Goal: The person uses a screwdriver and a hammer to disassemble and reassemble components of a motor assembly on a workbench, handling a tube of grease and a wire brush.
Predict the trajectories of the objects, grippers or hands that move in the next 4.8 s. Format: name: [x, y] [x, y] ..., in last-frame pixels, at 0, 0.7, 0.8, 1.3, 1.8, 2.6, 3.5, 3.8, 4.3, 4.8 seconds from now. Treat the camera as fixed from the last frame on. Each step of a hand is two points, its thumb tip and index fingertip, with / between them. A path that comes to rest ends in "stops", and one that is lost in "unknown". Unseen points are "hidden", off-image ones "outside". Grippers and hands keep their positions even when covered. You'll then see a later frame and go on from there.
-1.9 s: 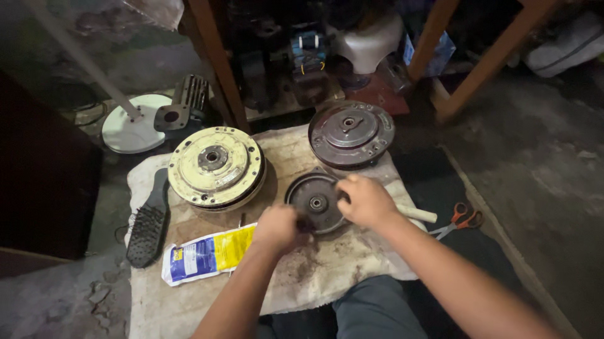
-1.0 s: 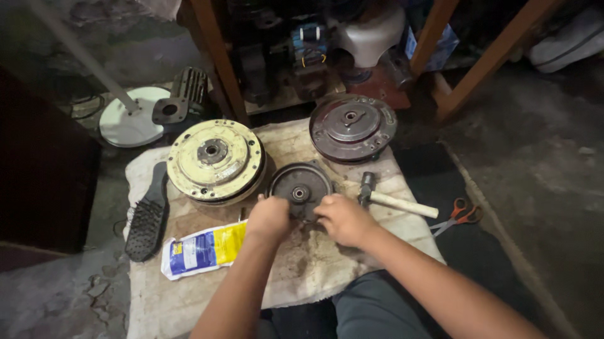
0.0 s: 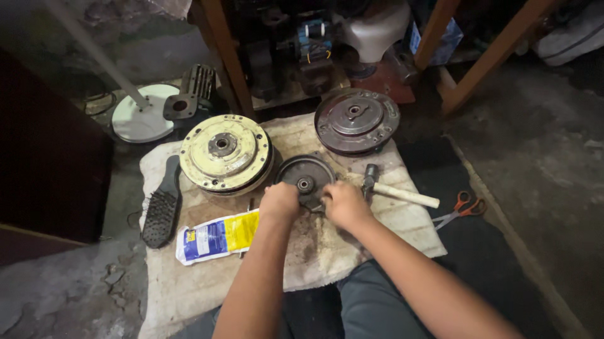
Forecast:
small dark piece of sandpaper: [323, 196] [324, 201] [323, 202] [327, 198] [330, 193] [331, 172] [327, 200] [331, 188] [336, 170] [331, 200]
right hand: [323, 200]/[324, 194] [323, 204]/[324, 200] [324, 210]/[325, 205] [326, 201]/[324, 195] [328, 193]/[328, 188] [328, 176]/[330, 173] [323, 201]/[325, 195] [319, 207]/[322, 204] [333, 173]/[335, 170] [326, 203]/[328, 199]

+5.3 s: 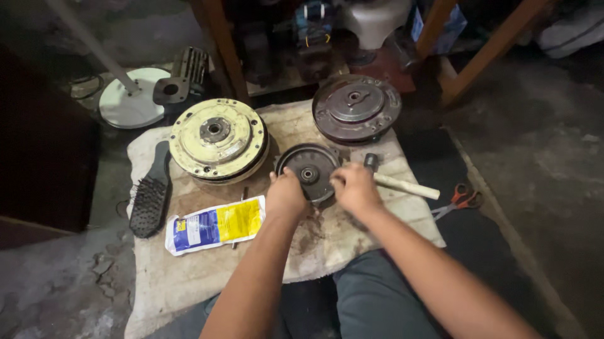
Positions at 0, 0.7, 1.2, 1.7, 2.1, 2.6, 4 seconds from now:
dark round metal motor end cover: [309, 173] [301, 174] [302, 176] [299, 177] [299, 178] [302, 179] [296, 179]
small dark piece of sandpaper: [336, 183] [331, 176] [334, 177] [333, 177] [327, 191] [328, 191] [322, 191]
left hand: [316, 213]/[281, 167] [301, 202]/[282, 170] [279, 202]/[280, 202] [287, 209]/[284, 160] [288, 213]/[277, 150] [285, 205]/[282, 161] [288, 213]/[275, 147]
right hand: [332, 180]/[333, 176] [327, 181]/[327, 172] [332, 184]/[329, 175] [326, 181]/[324, 173] [321, 194]/[320, 187] [322, 194]/[323, 187] [317, 196]/[316, 188]

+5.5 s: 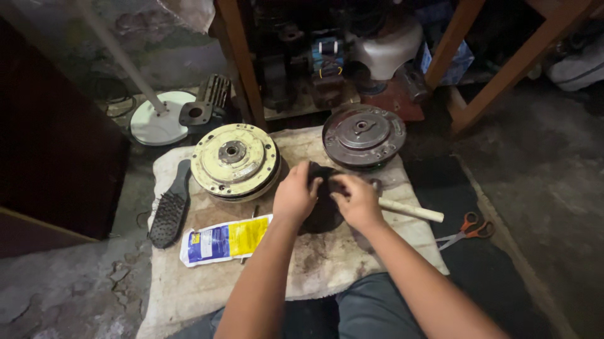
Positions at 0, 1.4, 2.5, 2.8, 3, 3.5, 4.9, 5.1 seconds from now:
dark round metal motor end cover: [319, 196] [310, 202] stops
small dark piece of sandpaper: [323, 177] [318, 194] [307, 187] [306, 198] hidden hidden hidden hidden
left hand: [320, 178]/[309, 161] [308, 234]/[282, 180] [305, 238]/[282, 184] [306, 234]/[283, 181] [304, 229]/[282, 179] [309, 238]/[283, 180] stops
right hand: [333, 194]/[334, 176] [323, 197]/[316, 186] [313, 190]/[306, 187] [312, 194]/[305, 194] [301, 211]/[295, 207] [309, 201]/[303, 196] [305, 213]/[301, 211] [314, 196]/[307, 193]

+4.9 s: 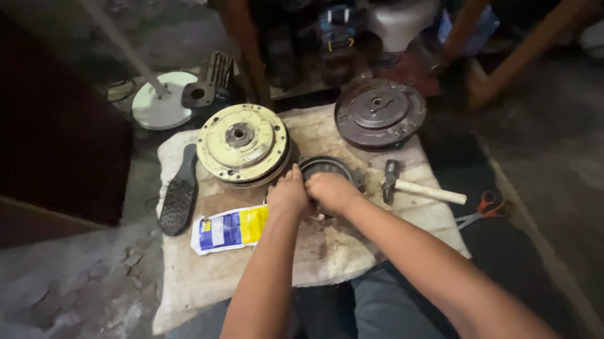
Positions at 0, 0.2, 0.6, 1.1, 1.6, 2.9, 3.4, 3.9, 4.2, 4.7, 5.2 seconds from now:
right hand: [315, 198]/[310, 196] [323, 181]/[316, 178] [333, 195]/[333, 192] [309, 180]/[306, 179] [308, 189]/[311, 178] [310, 200]/[306, 191] [311, 198]/[306, 191] [309, 199]/[303, 188] [310, 192]/[311, 172] [310, 191]/[309, 174] [312, 189]/[320, 172]

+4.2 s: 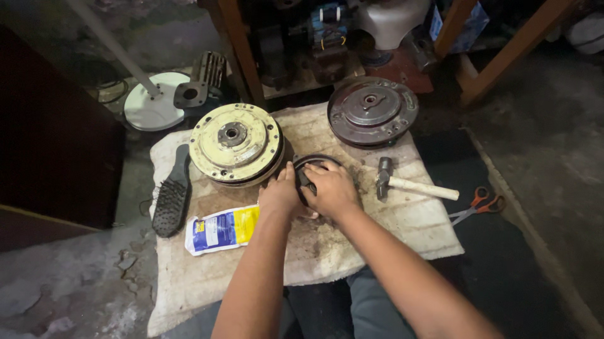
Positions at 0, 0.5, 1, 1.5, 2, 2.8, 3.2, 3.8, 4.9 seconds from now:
right hand: [305, 190]/[306, 170] [305, 190]/[304, 172] [307, 187]/[315, 170] [307, 193]/[299, 180] [303, 196]/[300, 184] [320, 208]/[303, 199] [323, 209]/[305, 201] [318, 207]/[301, 200] [310, 207]/[305, 204]

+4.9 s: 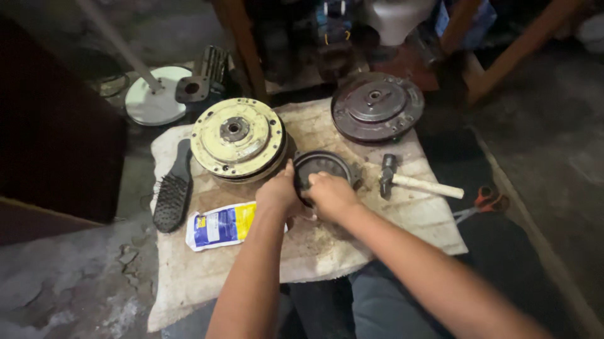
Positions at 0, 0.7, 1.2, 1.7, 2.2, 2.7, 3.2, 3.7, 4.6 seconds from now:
right hand: [313, 204]/[307, 200] [318, 207]/[309, 190] [305, 194]/[302, 192] [302, 196]/[300, 190] [334, 201]/[328, 198] [300, 191]/[301, 189] [341, 179]/[337, 182] [344, 196]/[335, 195] [335, 209]/[324, 205]

